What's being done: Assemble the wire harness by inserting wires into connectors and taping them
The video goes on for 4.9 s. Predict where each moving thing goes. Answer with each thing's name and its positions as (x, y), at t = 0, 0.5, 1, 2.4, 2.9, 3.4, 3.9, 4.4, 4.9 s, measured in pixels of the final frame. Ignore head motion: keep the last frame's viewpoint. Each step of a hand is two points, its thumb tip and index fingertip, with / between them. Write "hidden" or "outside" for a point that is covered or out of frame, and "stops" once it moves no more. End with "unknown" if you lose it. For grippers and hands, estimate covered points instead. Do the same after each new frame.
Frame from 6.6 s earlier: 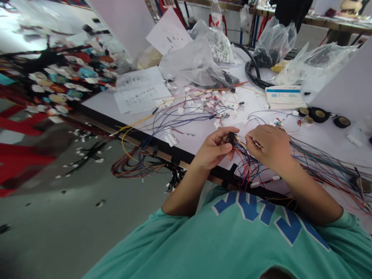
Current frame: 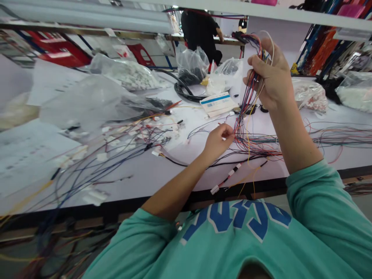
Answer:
multicolored wire harness with black connector: (253, 84) (264, 80) (268, 78) (270, 71) (191, 66) (221, 116) (229, 120) (218, 125) (208, 122)
thin white wire: (270, 43) (285, 40) (287, 38) (291, 31) (209, 76) (228, 116) (232, 128) (222, 125) (210, 150)
left hand: (233, 135)/(231, 135) (237, 135)/(237, 135) (236, 142)/(235, 142) (210, 137)/(222, 131) (191, 37)/(207, 48) (236, 129)/(233, 131) (234, 119)/(237, 125) (232, 126)/(226, 136) (216, 120)/(213, 139)
right hand: (247, 55)/(260, 41) (260, 53)/(274, 35) (259, 57)/(274, 36) (262, 50)/(276, 9) (213, 111)/(199, 86) (235, 85)/(229, 84) (233, 100)/(229, 111) (241, 101)/(236, 105) (276, 107)/(272, 105)

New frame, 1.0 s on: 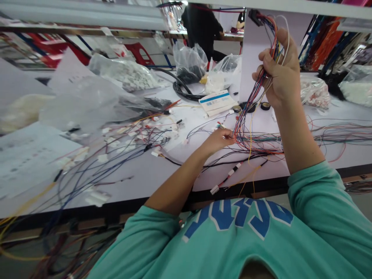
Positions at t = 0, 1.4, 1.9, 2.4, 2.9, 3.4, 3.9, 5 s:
multicolored wire harness with black connector: (267, 74) (269, 67) (184, 64) (219, 115) (227, 119) (216, 125) (206, 122) (215, 129)
thin white wire: (287, 29) (291, 21) (204, 73) (225, 115) (230, 127) (220, 124) (208, 150) (212, 159)
black tape roll: (289, 143) (289, 143) (289, 143) (289, 143) (289, 143) (289, 143) (289, 143) (304, 134)
left hand: (236, 141)/(235, 142) (209, 137)/(222, 131) (183, 32)/(200, 43) (234, 128)/(231, 131) (233, 118)/(236, 124) (230, 125)/(225, 136) (213, 119)/(211, 139) (213, 132)/(217, 138)
right hand: (257, 51)/(272, 28) (260, 43)/outside (210, 110)/(195, 85) (232, 82)/(226, 81) (230, 98)/(227, 110) (240, 99)/(235, 103) (277, 104)/(273, 102) (298, 139)/(301, 139)

